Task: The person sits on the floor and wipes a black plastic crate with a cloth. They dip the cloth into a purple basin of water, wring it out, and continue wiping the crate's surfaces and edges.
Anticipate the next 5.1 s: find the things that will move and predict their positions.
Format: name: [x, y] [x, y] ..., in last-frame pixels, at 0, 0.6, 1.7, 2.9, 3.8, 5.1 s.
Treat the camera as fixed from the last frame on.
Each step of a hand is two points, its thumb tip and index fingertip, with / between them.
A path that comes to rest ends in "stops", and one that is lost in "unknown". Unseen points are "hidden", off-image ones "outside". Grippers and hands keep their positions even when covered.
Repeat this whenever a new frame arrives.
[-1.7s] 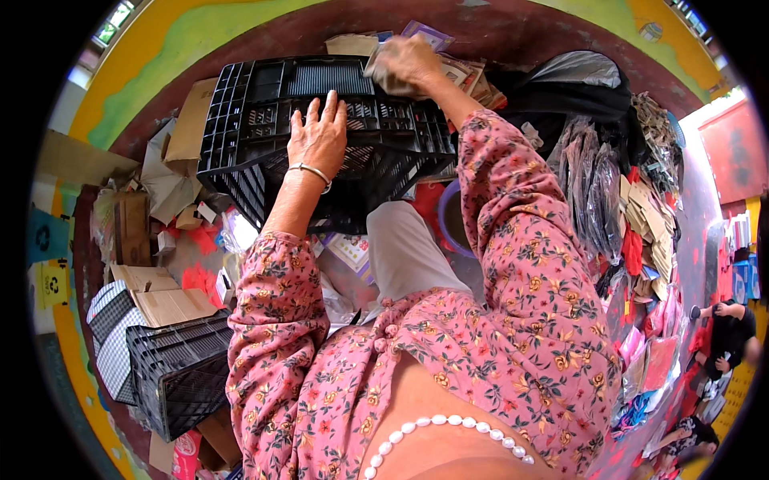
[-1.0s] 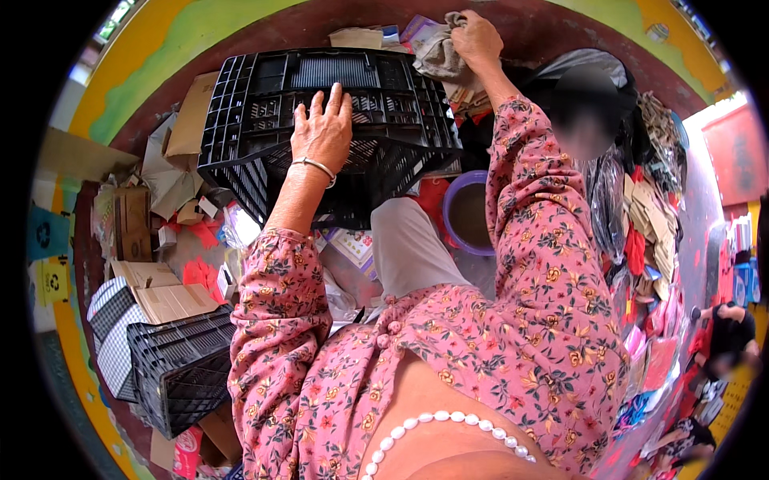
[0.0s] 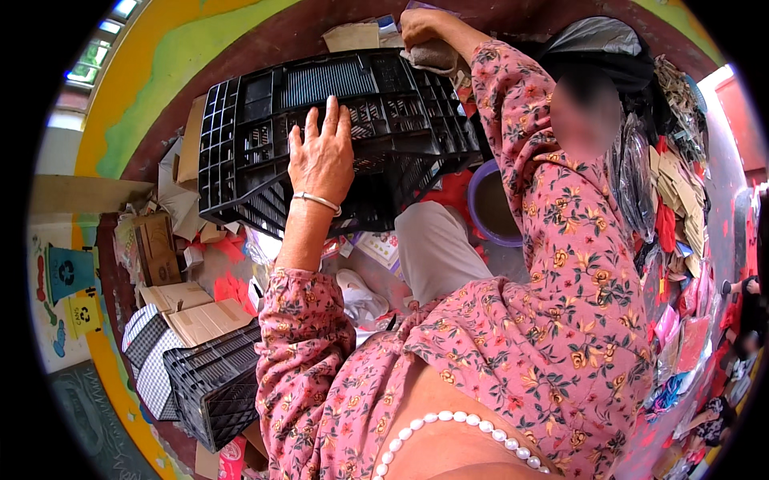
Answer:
black plastic crate: [336, 138] [340, 140] [333, 145] [334, 144] [348, 139] [326, 167]
grey-beige cloth: [433, 55] [436, 56] [390, 62] [478, 64] [454, 70] [476, 45]
left hand: [338, 142]/[341, 107] [337, 137]/[342, 105] [337, 137]/[342, 106] [333, 134]/[337, 105] [334, 155]/[342, 118] [338, 159]/[343, 127]
right hand: [400, 47]/[394, 44] [435, 31]/[440, 24] [376, 45]/[388, 34] [502, 28]/[506, 17] [429, 55]/[417, 48] [505, 3]/outside

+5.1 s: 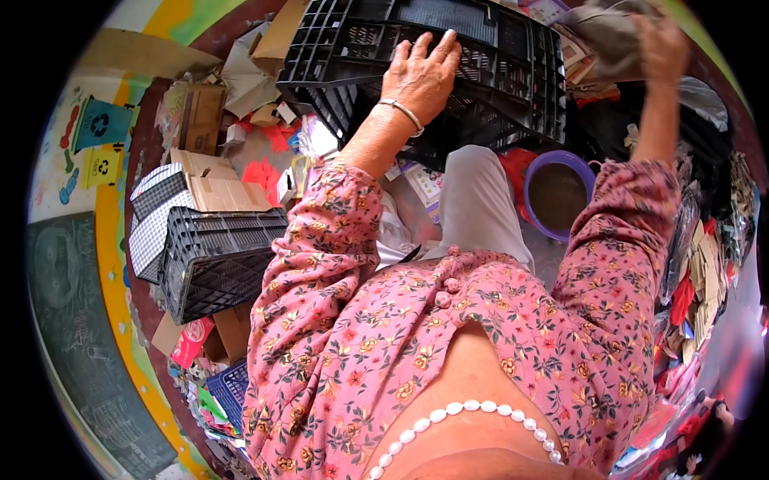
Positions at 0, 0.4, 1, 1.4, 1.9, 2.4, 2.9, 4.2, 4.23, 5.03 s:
black plastic crate: [423, 74] [431, 60] [435, 61] [431, 61] [430, 58] [435, 60] [444, 59] [446, 57] [447, 56] [417, 59]
grey-beige cloth: [607, 38] hidden [560, 49] [556, 23] [534, 28] [590, 40] [569, 72] [572, 47] [578, 47] [540, 32]
left hand: [438, 71]/[457, 45] [429, 74]/[450, 44] [429, 75]/[454, 42] [434, 69]/[455, 39] [446, 67]/[463, 38] [427, 65]/[447, 35] [428, 61]/[453, 29] [436, 64]/[456, 35] [436, 64]/[456, 36] [436, 64]/[447, 38]

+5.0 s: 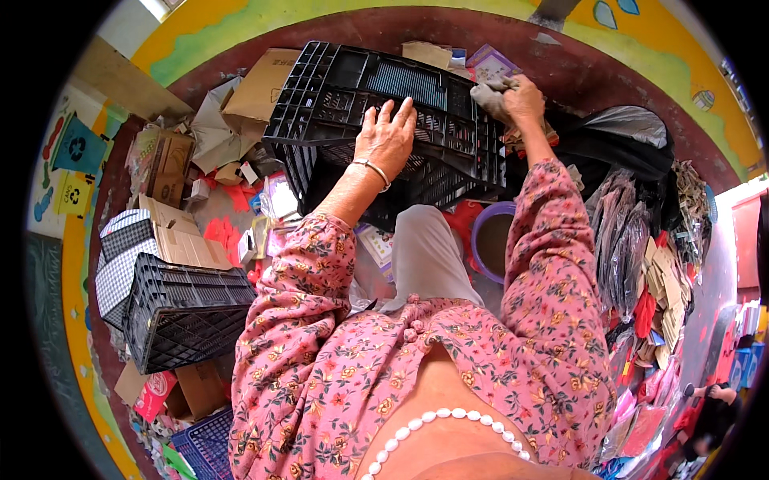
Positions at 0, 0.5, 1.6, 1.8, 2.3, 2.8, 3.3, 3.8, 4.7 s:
black plastic crate: [384, 130] [382, 134] [397, 133] [395, 138] [399, 136] [388, 136] [401, 135] stops
grey-beige cloth: [490, 98] [350, 64] [444, 78] [516, 93] [458, 106] [384, 111] [491, 120] [503, 129] [459, 111]
left hand: [401, 134]/[412, 109] [402, 137]/[413, 111] [412, 130]/[425, 107] [409, 129]/[421, 105] [314, 137]/[331, 76] [291, 113]/[312, 82] [303, 109]/[320, 78] [305, 106]/[322, 77] [298, 106]/[319, 73]
right hand: [508, 85]/[509, 79] [352, 58]/[335, 48] [459, 66]/[461, 63] [535, 72]/[541, 76] [457, 104]/[458, 94] [406, 133]/[396, 119] [490, 90]/[492, 82] [522, 125]/[505, 110] [483, 129]/[465, 105]

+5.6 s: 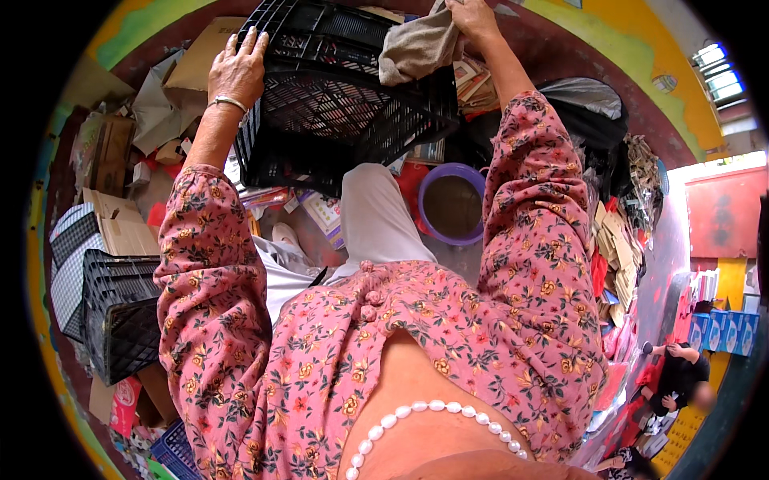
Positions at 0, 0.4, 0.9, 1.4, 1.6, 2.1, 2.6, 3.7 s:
grey-beige cloth: [418, 48] [402, 2] [416, 63] [400, 48] [415, 39] [404, 51] [408, 54] [403, 67]
right hand: outside/[448, 3] outside [449, 77]/[450, 81] [427, 73]/[428, 66] [443, 63]/[445, 58] [416, 83]/[418, 73] [424, 88]/[423, 83] [393, 62]/[384, 56]

